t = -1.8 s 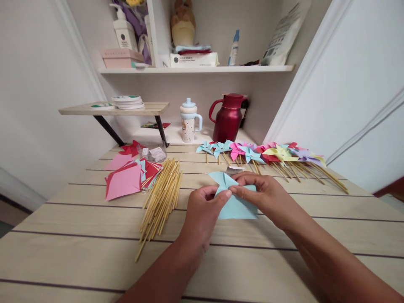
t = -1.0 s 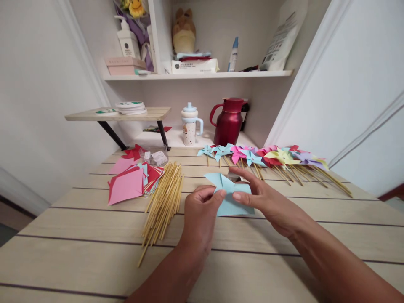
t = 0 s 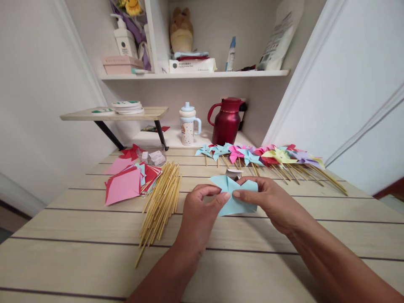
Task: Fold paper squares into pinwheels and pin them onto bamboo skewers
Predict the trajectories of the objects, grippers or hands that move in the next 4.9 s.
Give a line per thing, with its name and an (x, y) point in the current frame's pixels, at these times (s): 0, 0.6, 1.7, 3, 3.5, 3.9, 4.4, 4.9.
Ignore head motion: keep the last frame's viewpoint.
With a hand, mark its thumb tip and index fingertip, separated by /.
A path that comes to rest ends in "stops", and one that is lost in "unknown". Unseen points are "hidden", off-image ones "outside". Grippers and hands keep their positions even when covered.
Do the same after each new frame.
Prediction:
light blue paper pinwheel: (232, 195) (226, 197) (210, 185) (216, 184) (219, 183) (221, 181) (223, 189) (232, 191)
left hand: (229, 193)/(224, 194) (227, 195)/(224, 201) (205, 179)/(207, 184) (216, 184)/(215, 191) (219, 187)/(220, 195) (222, 188)/(223, 196) (217, 189)/(222, 193) (223, 191)/(226, 191)
right hand: (232, 195)/(237, 193) (228, 197)/(232, 195) (225, 195)/(220, 190) (226, 193)/(228, 196) (227, 192)/(231, 196) (227, 193)/(232, 198) (235, 187)/(236, 170) (235, 191)/(236, 195)

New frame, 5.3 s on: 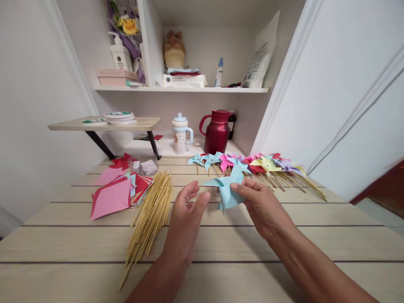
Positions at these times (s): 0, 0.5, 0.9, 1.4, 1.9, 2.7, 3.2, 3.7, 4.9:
light blue paper pinwheel: (227, 187) (220, 195) (217, 198) (209, 199) (196, 194) (205, 193) (208, 194) (210, 195) (214, 201)
left hand: (206, 190)/(197, 183) (219, 199)/(213, 194) (217, 197)/(215, 196) (208, 197)/(207, 197) (191, 189)/(191, 188) (205, 193)/(205, 194) (208, 195)/(206, 193) (210, 196)/(208, 194) (208, 203)/(217, 202)
right hand: (230, 184)/(235, 193) (221, 193)/(225, 201) (219, 195)/(225, 203) (225, 187)/(224, 178) (219, 203)/(211, 190) (215, 203)/(215, 206) (218, 199)/(221, 205) (218, 200)/(220, 206) (221, 199)/(217, 181)

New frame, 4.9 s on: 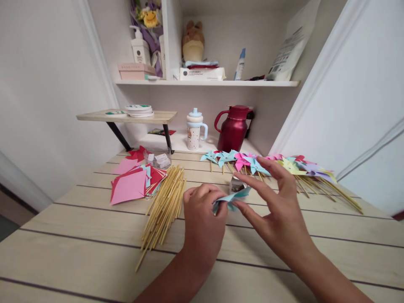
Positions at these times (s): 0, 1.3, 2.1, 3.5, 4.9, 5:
light blue paper pinwheel: (232, 199) (235, 191) (230, 193) (210, 186) stops
left hand: (225, 200)/(235, 199) (233, 198)/(226, 194) (229, 195)/(224, 201) (212, 186)/(208, 194) (208, 188)/(206, 199) (208, 188)/(207, 199)
right hand: (239, 197)/(237, 177) (236, 192)/(244, 199) (235, 192)/(236, 190) (261, 173)/(261, 179) (246, 183)/(248, 191) (246, 184)/(246, 189)

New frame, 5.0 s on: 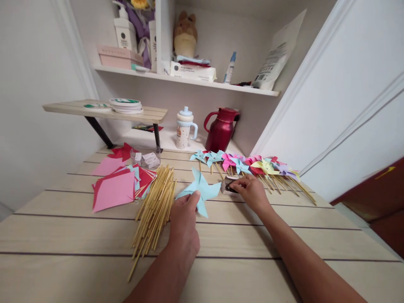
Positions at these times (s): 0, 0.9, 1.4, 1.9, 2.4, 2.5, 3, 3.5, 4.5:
small metal pin: hidden hidden (234, 182) (220, 225) stops
right hand: (232, 184)/(232, 188) (233, 184)/(232, 189) (235, 182)/(231, 186) (219, 225)/(221, 229) (220, 222)/(215, 217) (221, 220)/(215, 217) (224, 220)/(221, 225) (222, 226)/(219, 227) (218, 223)/(218, 228)

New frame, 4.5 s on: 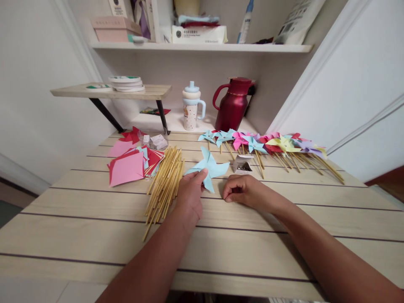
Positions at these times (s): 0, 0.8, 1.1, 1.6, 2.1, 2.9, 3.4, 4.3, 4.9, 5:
light blue paper pinwheel: (208, 168) (208, 169) (207, 167) (212, 168) (220, 166) (225, 167) (226, 167) (227, 167) (229, 169) (230, 169)
small metal pin: (225, 199) (225, 198) hidden hidden hidden hidden hidden (228, 176) hidden hidden
left hand: (211, 168)/(206, 176) (212, 168)/(207, 175) (211, 168)/(207, 174) (212, 169)/(209, 174) (216, 169)/(214, 168) (224, 172)/(221, 173) stops
right hand: (226, 198)/(226, 202) (227, 196)/(226, 197) (228, 193)/(228, 198) (229, 176)/(231, 180) (235, 173)/(232, 176) (230, 176)/(230, 179) (231, 174)/(231, 179) (230, 173)/(231, 177) (234, 172)/(245, 169) (234, 172)/(245, 160)

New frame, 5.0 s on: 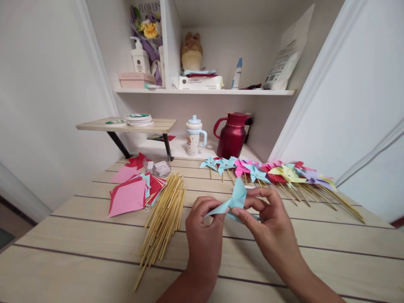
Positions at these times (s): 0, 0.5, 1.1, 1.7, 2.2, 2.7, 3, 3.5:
light blue paper pinwheel: (232, 204) (231, 208) (232, 206) (231, 210) (232, 205) (248, 224) (248, 228) (242, 222)
left hand: (224, 207)/(225, 209) (226, 210)/(230, 210) (227, 207)/(228, 209) (224, 209)/(231, 212) (224, 208)/(227, 209) (230, 220)/(239, 217) (229, 221)/(240, 217) (232, 216)/(240, 215)
right hand: (236, 207)/(247, 194) (235, 208)/(236, 212) (235, 207)/(236, 209) (236, 207)/(239, 209) (234, 209)/(235, 207) (244, 215)/(244, 216) (250, 220)/(246, 219) (245, 215)/(244, 217)

